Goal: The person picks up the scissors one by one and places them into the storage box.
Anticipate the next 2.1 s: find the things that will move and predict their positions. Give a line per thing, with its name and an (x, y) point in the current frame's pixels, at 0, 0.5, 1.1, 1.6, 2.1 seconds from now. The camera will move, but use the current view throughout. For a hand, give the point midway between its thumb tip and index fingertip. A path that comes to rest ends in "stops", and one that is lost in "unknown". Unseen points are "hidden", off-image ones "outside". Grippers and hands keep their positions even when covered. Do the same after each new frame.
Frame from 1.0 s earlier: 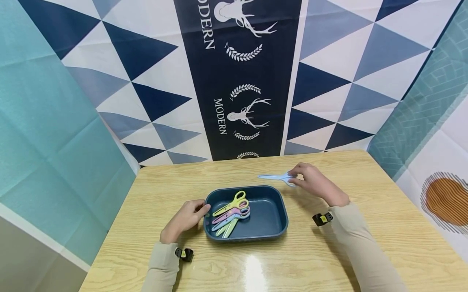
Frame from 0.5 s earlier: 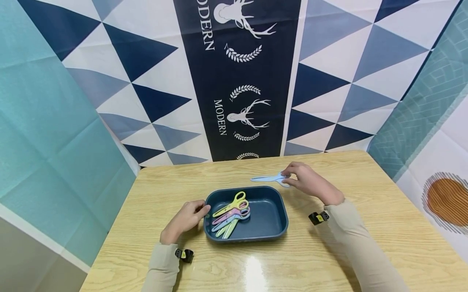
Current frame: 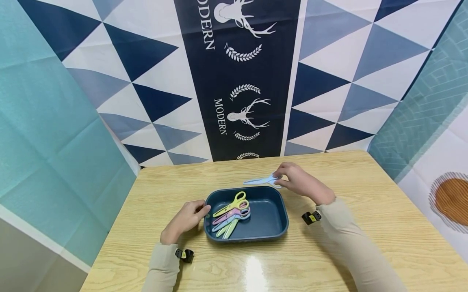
light blue scissors: (265, 181) (258, 183) (253, 186) (247, 189) (238, 193)
right hand: (281, 181) (275, 183) (271, 185) (263, 187) (255, 190)

